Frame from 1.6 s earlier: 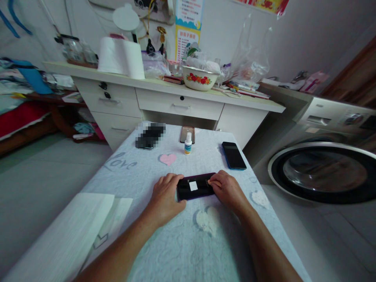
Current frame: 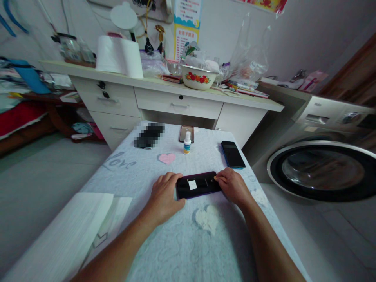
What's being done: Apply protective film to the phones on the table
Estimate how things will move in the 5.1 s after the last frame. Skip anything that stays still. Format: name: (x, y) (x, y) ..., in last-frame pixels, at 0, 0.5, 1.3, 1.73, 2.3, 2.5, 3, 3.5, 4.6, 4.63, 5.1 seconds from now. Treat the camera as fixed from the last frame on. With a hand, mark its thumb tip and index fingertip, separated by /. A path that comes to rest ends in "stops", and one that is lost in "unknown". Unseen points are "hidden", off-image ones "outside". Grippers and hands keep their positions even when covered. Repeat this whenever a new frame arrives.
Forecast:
small yellow wiping cloth: (216, 179) (213, 179) (215, 178) (208, 179) hidden hidden hidden hidden hidden hidden hidden
right hand: (218, 178)/(215, 179) (216, 179)/(213, 180) (217, 178)/(215, 180) (211, 178)/(207, 179) (215, 171)/(212, 173) (212, 171)/(209, 173) (202, 173)/(200, 177) (210, 170)/(208, 173) (221, 178)/(220, 182) stops

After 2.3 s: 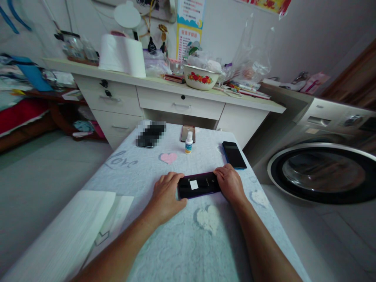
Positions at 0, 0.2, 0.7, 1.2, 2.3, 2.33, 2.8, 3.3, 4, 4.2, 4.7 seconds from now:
small yellow wiping cloth: hidden hidden hidden hidden hidden hidden hidden (204, 186) (217, 188) (214, 188) (203, 189)
right hand: (217, 171)/(214, 173) (214, 171)/(210, 174) (204, 174)/(201, 177) (212, 170)/(209, 173) (223, 179)/(221, 182) (223, 179)/(222, 183) (222, 181)/(222, 184) (206, 186)/(205, 188) (221, 187)/(217, 189) (218, 187)/(214, 189) (205, 190)/(203, 192)

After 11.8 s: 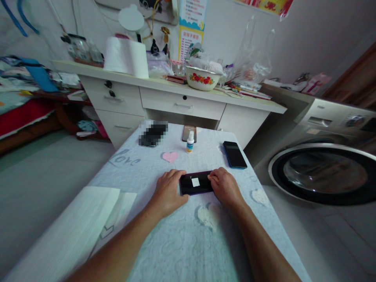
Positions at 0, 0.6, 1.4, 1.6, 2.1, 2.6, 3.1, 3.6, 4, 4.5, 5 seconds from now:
small yellow wiping cloth: (209, 177) (210, 177) (211, 177) (210, 177) (205, 179) (207, 183) (215, 180) (202, 185) (198, 189) (217, 186) (212, 183)
right hand: (211, 177)/(210, 179) (212, 177)/(210, 179) (214, 175)/(212, 178) (212, 176)/(210, 179) (207, 179)/(205, 181) (209, 182)/(208, 185) (218, 179)/(216, 181) (204, 185)/(203, 187) (202, 191)/(199, 192) (220, 185)/(218, 187) (214, 183)/(212, 185)

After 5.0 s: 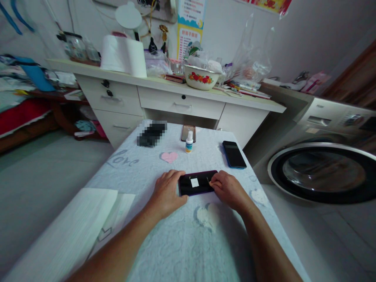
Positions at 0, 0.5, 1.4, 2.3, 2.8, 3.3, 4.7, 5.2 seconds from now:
small yellow wiping cloth: (211, 183) (213, 182) (212, 181) (197, 190) (216, 186) (219, 181) (218, 176) hidden
right hand: (213, 183)/(212, 185) (215, 181)/(213, 183) (214, 180)/(212, 183) (201, 192)/(197, 193) (220, 187)/(217, 189) (222, 181)/(220, 183) (220, 176)/(218, 177) (217, 169)/(214, 172)

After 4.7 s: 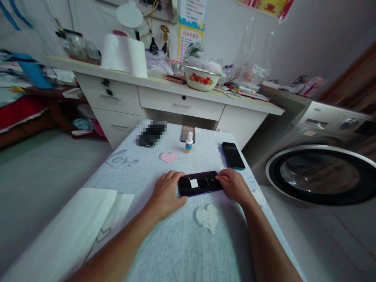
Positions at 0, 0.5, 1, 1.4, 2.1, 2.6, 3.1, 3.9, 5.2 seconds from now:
small yellow wiping cloth: (217, 177) hidden hidden hidden hidden hidden (207, 177) (210, 180) (199, 185)
right hand: (219, 177)/(217, 178) (216, 170)/(214, 173) (204, 170)/(201, 175) (213, 169)/(210, 173) (200, 174)/(197, 178) (213, 172)/(210, 174) (209, 176)/(207, 178) (213, 178)/(210, 181) (202, 184)/(198, 185)

